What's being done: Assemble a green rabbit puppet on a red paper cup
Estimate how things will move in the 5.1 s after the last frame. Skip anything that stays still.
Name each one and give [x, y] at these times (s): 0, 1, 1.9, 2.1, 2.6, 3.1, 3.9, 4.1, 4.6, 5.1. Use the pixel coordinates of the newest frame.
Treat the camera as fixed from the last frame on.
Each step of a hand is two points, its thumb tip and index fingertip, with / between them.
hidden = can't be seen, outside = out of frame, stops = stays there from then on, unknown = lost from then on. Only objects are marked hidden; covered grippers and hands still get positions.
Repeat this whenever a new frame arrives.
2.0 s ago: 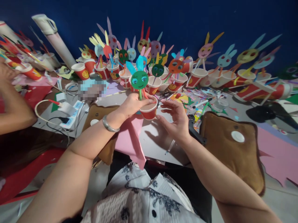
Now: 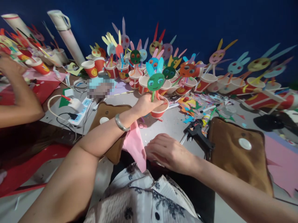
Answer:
red paper cup with green rabbit puppet: [158, 105] [155, 100] [166, 122] [166, 119] [165, 114] [163, 113] [166, 113] [178, 109] [195, 98] [192, 99]
left hand: [165, 101]/[165, 102] [161, 95]/[161, 95] [173, 121]/[173, 117] [173, 118]/[173, 116] [174, 116]/[171, 106] [171, 115]/[167, 100] [173, 105]/[169, 105] [167, 97]/[167, 101] [169, 111]/[171, 101] [170, 109]/[176, 100]
right hand: [150, 152]/[146, 153] [143, 126]/[142, 126] [176, 147]/[176, 148] [177, 143]/[178, 145] [177, 133]/[180, 133] [185, 132]/[185, 133] [174, 123]/[172, 125] [183, 122]/[183, 123] [210, 105]/[216, 103] [206, 106]/[212, 104]

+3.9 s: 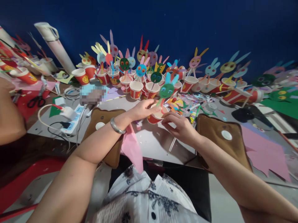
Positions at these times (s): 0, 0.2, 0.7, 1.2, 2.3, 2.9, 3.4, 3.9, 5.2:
red paper cup with green rabbit puppet: [156, 114] [166, 110] [179, 98] [176, 100] [162, 113] [157, 110] [162, 107] stops
left hand: [162, 106]/[159, 107] [156, 99]/[157, 103] [159, 112]/[160, 103] [160, 110]/[164, 102] [150, 114]/[153, 115] [141, 103]/[148, 101] [175, 127]/[172, 121] [169, 122]/[164, 124] [169, 114]/[167, 115]
right hand: [164, 123]/[163, 124] [172, 121]/[172, 122] [191, 104]/[196, 102] [188, 105]/[193, 103] [167, 125]/[166, 125] [166, 121]/[164, 124] [173, 122]/[173, 124] [170, 118]/[170, 120] [199, 113]/[197, 114]

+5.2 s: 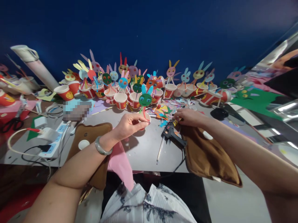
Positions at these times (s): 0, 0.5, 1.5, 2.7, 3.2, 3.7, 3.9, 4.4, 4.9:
small pink paper circle: hidden hidden hidden hidden hidden [149, 123] [149, 124] [151, 122] [154, 134]
yellow glue stick: hidden [190, 125] [204, 127] [161, 129] [165, 120] [164, 118] [164, 118] [165, 114] [165, 128]
black hot glue gun: [171, 134] [171, 134] [192, 120] [193, 125] stops
left hand: [149, 123]/[148, 124] [148, 122]/[147, 124] [145, 119]/[147, 121] [146, 116]/[145, 116] [145, 114]/[142, 114] [145, 124]/[149, 125] [146, 126]/[150, 128] [147, 128]/[151, 126] [155, 131]/[152, 132]
right hand: [180, 117]/[179, 118] [190, 126]/[189, 122] [198, 130]/[196, 122] [152, 128]/[152, 121] [157, 122]/[157, 113] [152, 125]/[155, 113] [151, 125]/[153, 113] [152, 121]/[154, 109] [154, 133]/[155, 124]

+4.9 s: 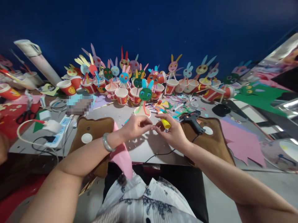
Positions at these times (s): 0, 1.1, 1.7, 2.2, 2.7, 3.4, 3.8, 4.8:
small pink paper circle: [154, 128] hidden [148, 134] [148, 134] [147, 133] [148, 134] stops
yellow glue stick: [164, 122] [156, 129] [153, 125] [151, 123] stops
white marker with black ends: hidden hidden hidden hidden hidden [184, 114] [169, 144] [167, 142]
left hand: [154, 124]/[152, 125] [155, 156]/[150, 143] [157, 161]/[151, 145] [157, 163]/[151, 145] [157, 161]/[150, 144] [156, 162]/[150, 146] [153, 162]/[151, 148] [156, 166]/[156, 144]
right hand: [154, 127]/[155, 118] [151, 133]/[148, 125] [151, 125]/[153, 122] [165, 113]/[164, 111] [178, 101]/[176, 104] [185, 114]/[182, 116] [165, 141]/[162, 135] [158, 138]/[157, 135]

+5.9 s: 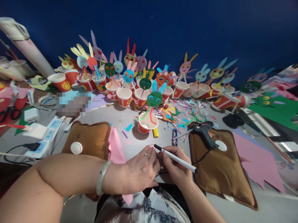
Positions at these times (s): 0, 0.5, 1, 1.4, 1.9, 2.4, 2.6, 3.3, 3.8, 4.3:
white marker with black ends: [176, 159] [175, 157] [175, 157] [179, 157] [177, 156] [173, 155] [169, 165] hidden hidden hidden
left hand: [158, 183]/[160, 156] [158, 183]/[159, 156] [158, 181]/[158, 156] [158, 182]/[157, 155] [157, 180]/[159, 155] [158, 179]/[159, 157] [154, 183]/[157, 164] [158, 180]/[154, 159] stops
right hand: [163, 152]/[163, 150] [163, 151]/[162, 150] [162, 151]/[162, 150] [164, 151]/[166, 150] [164, 150]/[166, 150] [163, 151]/[162, 147] [164, 159]/[159, 154] [186, 112]/[183, 112] [158, 117]/[160, 116] [168, 115]/[172, 118]

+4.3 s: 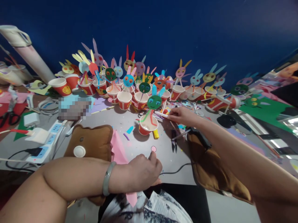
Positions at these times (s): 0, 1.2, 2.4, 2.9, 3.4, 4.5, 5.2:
white marker with brown ends: [163, 115] [177, 149] [202, 181] hidden hidden [172, 156] [169, 156]
left hand: [162, 182]/[155, 160] [162, 172]/[155, 159] [177, 192]/[166, 182] [181, 213]/[171, 209] [163, 183]/[157, 175] [151, 169]/[153, 161] [151, 170]/[156, 158]
right hand: [167, 117]/[170, 119] [187, 158]/[183, 159] [185, 179]/[179, 177] unknown

